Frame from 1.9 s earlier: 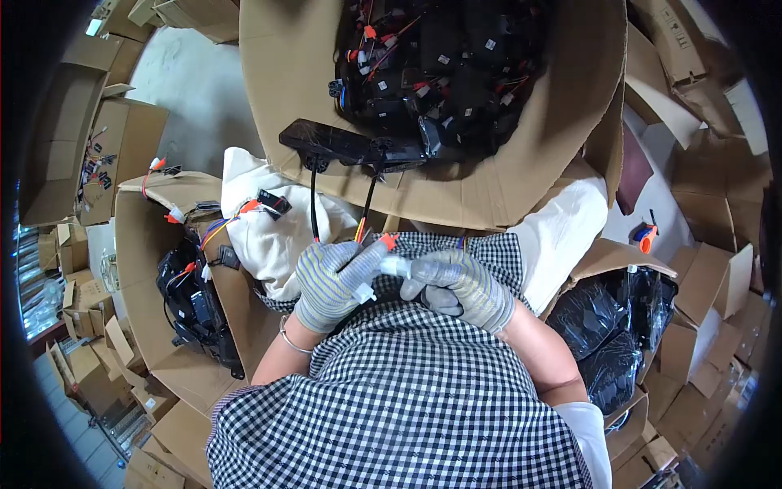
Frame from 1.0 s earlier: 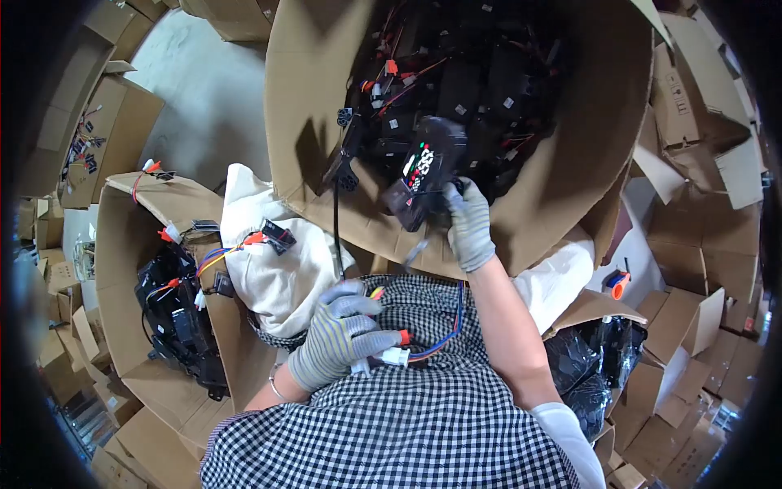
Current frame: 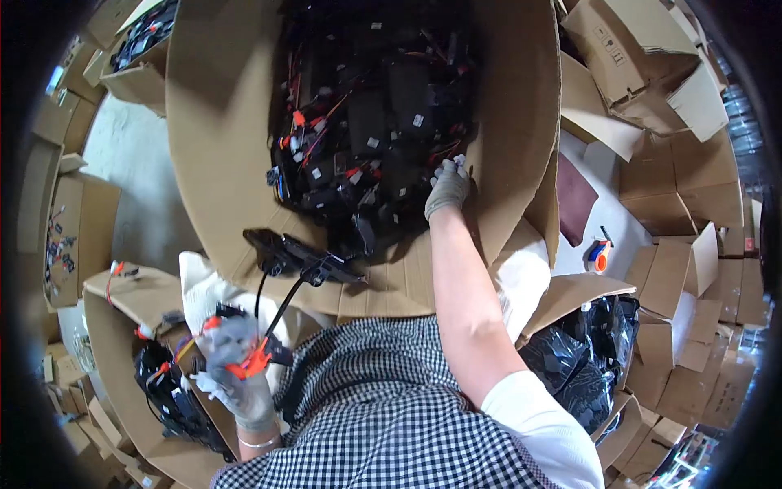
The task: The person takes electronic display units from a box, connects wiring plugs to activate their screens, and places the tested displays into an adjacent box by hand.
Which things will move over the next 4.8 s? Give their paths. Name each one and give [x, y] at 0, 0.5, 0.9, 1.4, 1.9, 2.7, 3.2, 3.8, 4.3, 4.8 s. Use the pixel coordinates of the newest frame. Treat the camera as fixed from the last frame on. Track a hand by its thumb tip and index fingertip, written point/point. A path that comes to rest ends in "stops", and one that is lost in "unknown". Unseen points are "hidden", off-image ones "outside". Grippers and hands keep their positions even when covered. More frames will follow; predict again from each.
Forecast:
white test plug with colored wires: [459, 161] [424, 168] [361, 378] [384, 361] [383, 350] [364, 374] [361, 381] [317, 373] [347, 289] [377, 209]
black display unit with cable: [271, 247] [280, 225] [267, 270] [267, 275] [267, 268] [259, 267] [260, 260] [252, 266] [258, 245] [245, 261]
black display unit with cable: [324, 263] [322, 233] [310, 278] [299, 280] [298, 273] [299, 278] [296, 272] [298, 278] [298, 250] [282, 264]
black display unit with white label: [412, 98] [411, 94] [359, 274] [342, 281] [341, 274] [337, 279] [336, 249] [342, 289] [351, 259] [342, 272]
left hand: [200, 376]/[223, 354] [263, 316]/[274, 322] [368, 396]/[372, 354] [340, 361]/[337, 342] [337, 350]/[328, 338] [357, 383]/[353, 358] [363, 396]/[363, 369] [323, 380]/[315, 362] [332, 357]/[328, 343] [304, 320]/[303, 304]
right hand: [451, 160]/[451, 157] [415, 181]/[412, 178] [368, 393]/[359, 385] [391, 371]/[390, 368] [399, 349]/[378, 370] [369, 372]/[368, 391] [358, 271]/[365, 248] [365, 370]/[344, 351] [389, 190]/[391, 193] [389, 239]/[379, 238]

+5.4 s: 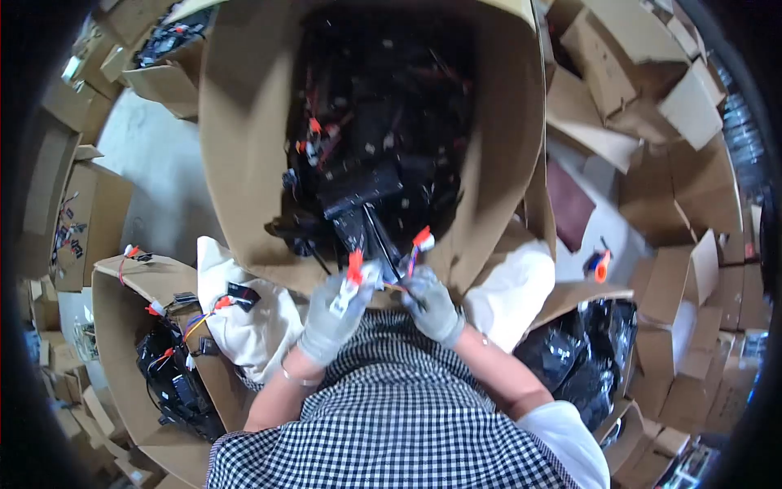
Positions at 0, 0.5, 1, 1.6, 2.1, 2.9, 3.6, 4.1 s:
white test plug with colored wires: hidden hidden hidden [424, 263] [393, 312] [379, 328] [376, 331] [389, 334]
black display unit with cable: [288, 230] [317, 224] [322, 231] [316, 230] [308, 253] [303, 239] [300, 249] [131, 382]
black display unit with cable: [320, 233] hidden hidden hidden [337, 251] [333, 246] [328, 256] [152, 398]
black display unit with white label: [363, 233] [369, 201] [366, 211] [354, 216] [345, 231] [345, 225] [340, 234] [151, 368]
black display unit with cable: [363, 189] [423, 248] [413, 249] [405, 250] [395, 266] [397, 256] [389, 269] [206, 421]
left hand: [365, 286]/[368, 271] [412, 249]/[413, 233] [386, 251]/[390, 245] [362, 278]/[357, 252] [343, 323]/[340, 307] [361, 345]/[355, 329] [357, 334]/[357, 328] unknown
right hand: [403, 296]/[398, 285] [398, 302]/[400, 299] [438, 176]/[440, 173] [457, 276]/[437, 269] [407, 314]/[385, 327] [389, 323]/[383, 345] [390, 335]/[383, 346] [399, 336]/[389, 344]

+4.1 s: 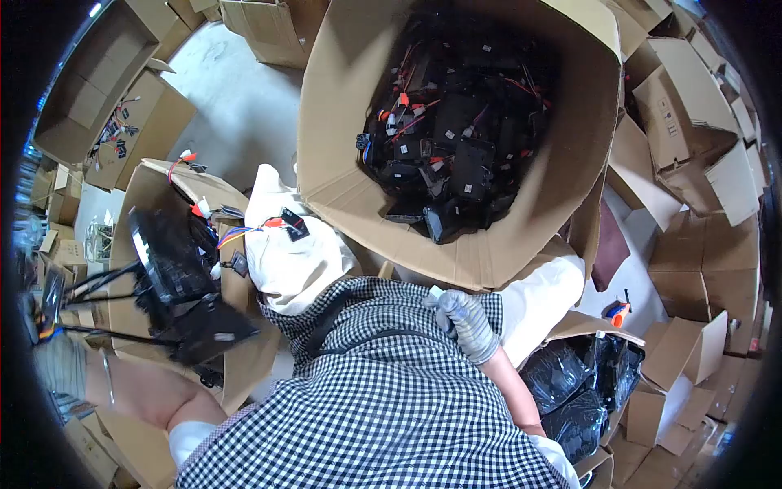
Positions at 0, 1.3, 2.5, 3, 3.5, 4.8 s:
white test plug with colored wires: [435, 293] [428, 250] [431, 250] [441, 258] [446, 266] [440, 305]
glossy black display unit: hidden [424, 89] [486, 135] [455, 123] [422, 179] [416, 200]
right hand: [447, 296]/[430, 305] [430, 259]/[428, 253] [431, 246]/[434, 253] [443, 264]/[442, 261] [450, 275]/[448, 276] [457, 302]/[437, 323]

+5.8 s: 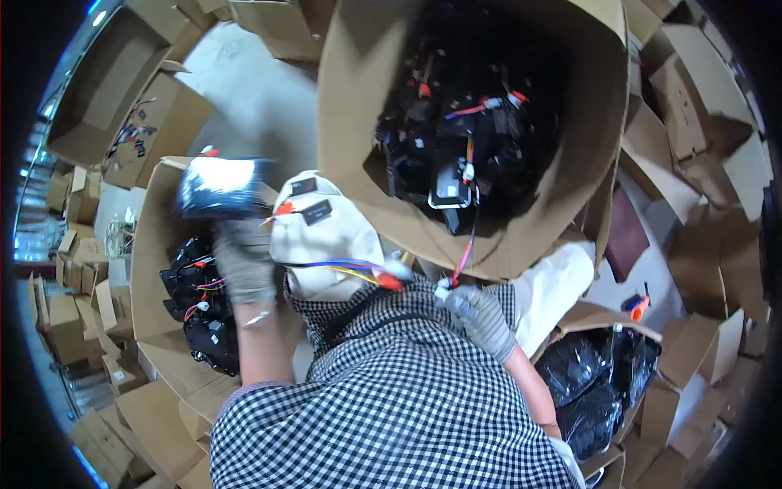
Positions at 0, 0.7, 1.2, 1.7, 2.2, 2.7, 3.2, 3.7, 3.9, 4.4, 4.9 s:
white test plug with colored wires: [442, 292] [492, 218] [492, 241] [457, 295] [441, 288] [520, 245] [558, 187] [461, 247] [459, 243] [459, 243] [475, 238]
black display unit with multicolored wires: [452, 177] [466, 189] [468, 193] [455, 192] [446, 184] [457, 188] [394, 183] [132, 275] [164, 267] hidden hidden
black display unit with cable: hidden hidden hidden hidden hidden hidden hidden hidden hidden [435, 138] [433, 178]
left hand: [224, 220]/[236, 202] [466, 273]/[490, 276] [470, 288]/[488, 267] [452, 302]/[456, 274] [436, 167]/[435, 157] [447, 176]/[461, 154] [412, 148]/[430, 163] [152, 258]/[154, 265] [174, 249]/[177, 239] [472, 130]/[454, 113] [451, 242]/[452, 206]
right hand: [451, 299]/[443, 307] [505, 231]/[487, 228] [502, 249]/[486, 252] [467, 301]/[468, 297] [451, 298]/[444, 297] [533, 267]/[502, 264] [565, 194]/[546, 185] [468, 245]/[458, 258] [465, 243]/[456, 253] [462, 241]/[457, 258] [483, 247]/[470, 249]

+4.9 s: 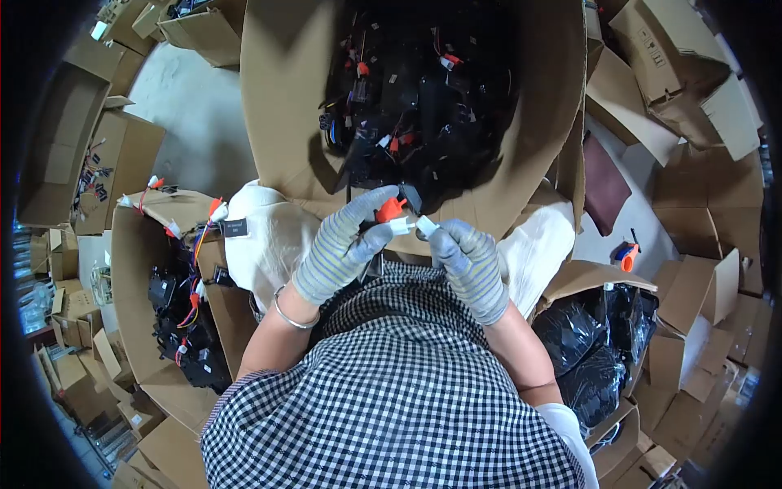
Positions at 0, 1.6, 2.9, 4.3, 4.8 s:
white test plug with colored wires: [425, 226] [446, 250] [432, 239] [407, 325] [390, 327]
black display unit with cable: [364, 169] [160, 214] hidden hidden hidden
black display unit with white label: hidden hidden [320, 178] [355, 180] [310, 150]
left hand: [396, 237]/[392, 195] [177, 244]/[182, 237] [382, 282]/[382, 249] [403, 280]/[410, 265] [282, 173]/[294, 170]
right hand: [433, 236]/[424, 238] [456, 252]/[448, 266] [438, 247]/[434, 258] [419, 328]/[415, 331] [399, 329]/[397, 332]

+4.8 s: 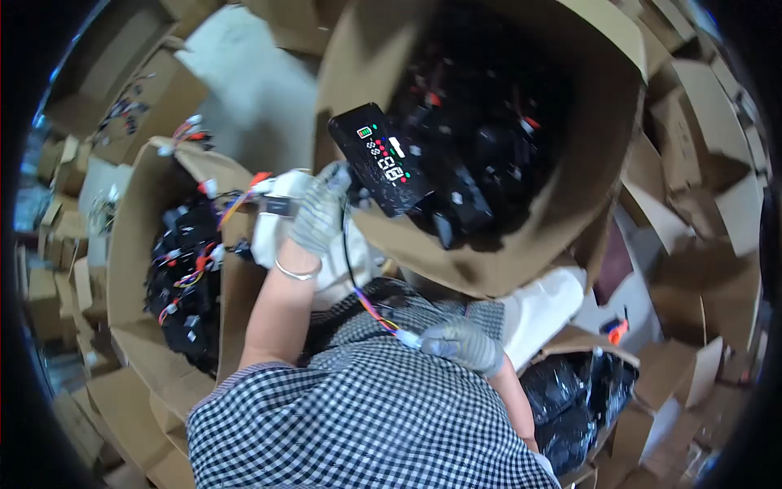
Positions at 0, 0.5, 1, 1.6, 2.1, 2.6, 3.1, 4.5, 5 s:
white test plug with colored wires: [414, 342] [464, 276] [454, 258] [471, 265] [462, 313] [432, 336] [435, 329] [507, 163] [469, 293]
black display unit with white label: [380, 159] [174, 255] [189, 242] [189, 242] [189, 242] [189, 242] [189, 242] hidden hidden
black display unit with small wired module: [500, 152] [500, 152] [499, 148] [457, 225] [449, 235] [440, 232] [443, 230] [461, 210] [466, 224]
black display unit with cable: hidden hidden hidden [490, 158] [490, 158] [490, 158] [490, 158] [486, 149] [460, 177]
left hand: [350, 171]/[361, 172] [178, 213]/[189, 193] [518, 174]/[511, 165] [424, 263]/[428, 237] [444, 314]/[462, 265] [400, 335]/[413, 333] [397, 329]/[407, 329] [422, 278]/[435, 263] [446, 300]/[474, 274]
right hand: [424, 345]/[417, 349] [473, 282]/[459, 292] [457, 262]/[459, 267] [477, 271]/[466, 276] [476, 327]/[459, 338] [454, 337]/[451, 332] [460, 336]/[448, 331] [506, 170]/[503, 180] [480, 299]/[459, 295]

